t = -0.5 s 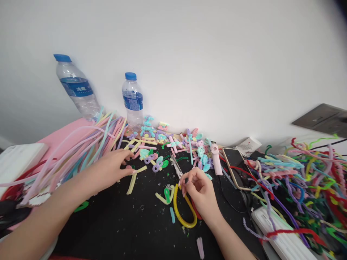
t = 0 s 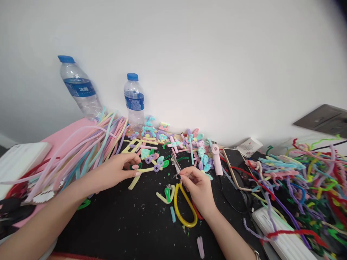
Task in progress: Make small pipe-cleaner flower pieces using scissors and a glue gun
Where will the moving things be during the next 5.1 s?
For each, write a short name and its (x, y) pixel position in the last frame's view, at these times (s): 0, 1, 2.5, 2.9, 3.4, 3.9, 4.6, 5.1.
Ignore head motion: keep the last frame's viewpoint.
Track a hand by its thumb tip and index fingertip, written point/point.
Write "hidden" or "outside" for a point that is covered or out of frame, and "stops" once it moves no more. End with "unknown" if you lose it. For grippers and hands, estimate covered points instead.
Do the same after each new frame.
yellow T-shaped pipe-cleaner piece with pink spiral: (148, 173) (175, 174) (170, 178) (170, 179) (171, 179) (171, 179) (171, 178) (164, 162)
right hand: (180, 175)/(179, 175) (185, 173)/(184, 177) (187, 175)/(184, 178) (185, 177)/(182, 180) (183, 178)/(182, 185) (183, 178)/(183, 186) (189, 174)/(188, 182) (187, 177)/(185, 186)

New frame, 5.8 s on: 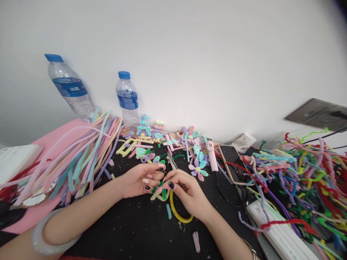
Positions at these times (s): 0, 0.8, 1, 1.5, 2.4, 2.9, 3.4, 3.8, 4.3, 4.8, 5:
pink glue gun: (212, 155) (212, 155) (212, 155) (212, 155) (221, 157) (191, 171) stops
yellow T-shaped pipe-cleaner piece with pink spiral: (158, 189) (165, 188) (170, 190) stops
small short pink pipe-cleaner piece: (166, 186) (171, 178) (172, 174) (169, 174) (159, 158) stops
left hand: (163, 166)/(159, 171) (167, 176)/(169, 175) (165, 170)/(169, 168) (166, 172)/(169, 178) (157, 158)/(154, 166) (157, 158)/(152, 169) stops
right hand: (172, 184)/(172, 192) (177, 177)/(176, 184) (182, 174)/(178, 179) (196, 166)/(194, 160) (206, 161)/(205, 158) (183, 180)/(180, 171) (184, 180)/(180, 170) (184, 177)/(181, 174) (183, 181)/(178, 170) (184, 179)/(179, 171) (184, 178)/(180, 174)

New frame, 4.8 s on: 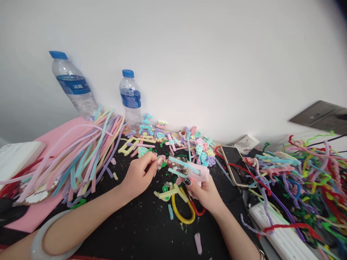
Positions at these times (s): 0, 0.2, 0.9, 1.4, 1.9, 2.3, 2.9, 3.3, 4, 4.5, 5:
pink glue gun: (195, 172) (195, 171) (195, 173) (197, 171) (202, 156) (209, 155) (212, 158) stops
yellow T-shaped pipe-cleaner piece with pink spiral: (175, 191) (175, 191) (175, 191) (175, 191) (175, 191) (175, 191) (175, 191) (175, 191) (177, 190) (170, 172) (169, 179)
small short pink pipe-cleaner piece: (161, 160) (161, 160) (161, 159) (161, 160) (166, 164) (168, 169) (173, 188) (180, 180) (194, 166) (185, 171) (178, 179)
left hand: (160, 160)/(154, 171) (160, 160)/(154, 171) (160, 159)/(155, 170) (160, 160)/(155, 171) (163, 164)/(159, 173) (165, 168)/(162, 178) (170, 183)/(170, 193) (169, 175)/(171, 180) (177, 188)/(176, 185) (172, 169)/(168, 166) (175, 184)/(168, 173)
right hand: (187, 180)/(181, 172) (187, 179)/(182, 174) (187, 181)/(181, 174) (187, 178)/(185, 178) (201, 164)/(200, 156) (209, 162)/(213, 151) (181, 185)/(180, 191) (186, 177)/(187, 183) (199, 165)/(198, 171) (191, 171)/(191, 177) (185, 177)/(184, 183)

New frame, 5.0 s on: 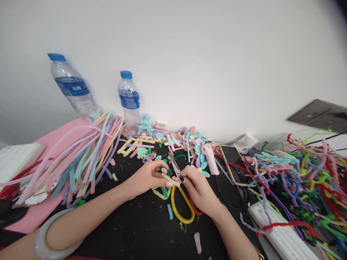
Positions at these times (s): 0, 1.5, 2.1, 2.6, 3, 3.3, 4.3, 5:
small short pink pipe-cleaner piece: (177, 179) (175, 186) (175, 187) (174, 187) (176, 182) (175, 183) hidden hidden
left hand: (174, 184)/(167, 173) (175, 189)/(169, 185) (175, 189)/(167, 185) (175, 188)/(167, 186) (175, 181)/(169, 181) stops
right hand: (184, 177)/(183, 183) (181, 182)/(179, 189) (181, 182)/(180, 189) (181, 182)/(180, 191) (182, 178)/(182, 187) (180, 179)/(181, 189) (179, 183)/(179, 192) (179, 183)/(183, 193)

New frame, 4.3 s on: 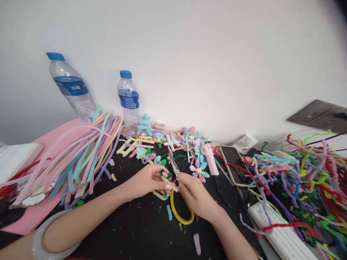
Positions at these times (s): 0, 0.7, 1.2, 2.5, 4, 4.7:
yellow T-shaped pipe-cleaner piece with pink spiral: (167, 182) (167, 183) (170, 180) (130, 178) (127, 175) (127, 175)
yellow hooked pipe-cleaner piece with green leaf: (163, 196) (163, 196) (163, 196) (163, 196) (161, 190) (137, 187)
left hand: (174, 187)/(171, 182) (175, 188)/(169, 183) (173, 180)/(170, 180) (135, 171)/(129, 170) (137, 154)/(143, 154) (133, 155)/(136, 161)
right hand: (179, 183)/(178, 192) (178, 184)/(182, 194) (181, 178)/(186, 190) (191, 169)/(191, 179) (170, 192)/(163, 189) (153, 190)/(141, 185)

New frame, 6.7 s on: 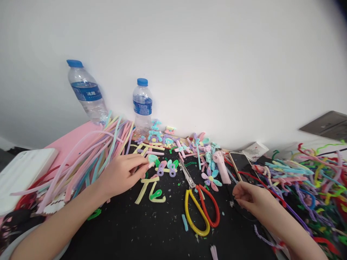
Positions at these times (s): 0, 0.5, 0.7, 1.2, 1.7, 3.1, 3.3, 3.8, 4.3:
pink glue gun: (221, 166) (221, 166) (221, 166) (221, 166) (221, 166) (221, 166) (221, 166) (221, 166) (229, 170)
long pink pipe-cleaner piece with crossbar: hidden hidden hidden hidden hidden (186, 151) (185, 167) (193, 191) (182, 177)
left hand: (147, 164)/(147, 169) (139, 154)/(139, 160) (151, 162)/(154, 161) (164, 173)/(165, 177) (160, 138)/(161, 138) (190, 149)/(190, 157) (188, 163)/(186, 171) (189, 184)/(181, 198) (172, 168)/(172, 181)
right hand: (240, 199)/(236, 199) (221, 168)/(210, 167) (202, 170)/(193, 166) (188, 166)/(185, 161) (194, 152)/(190, 154) (194, 163)/(191, 164) (191, 180)/(187, 184) (197, 190)/(196, 190) (222, 172)/(226, 158)

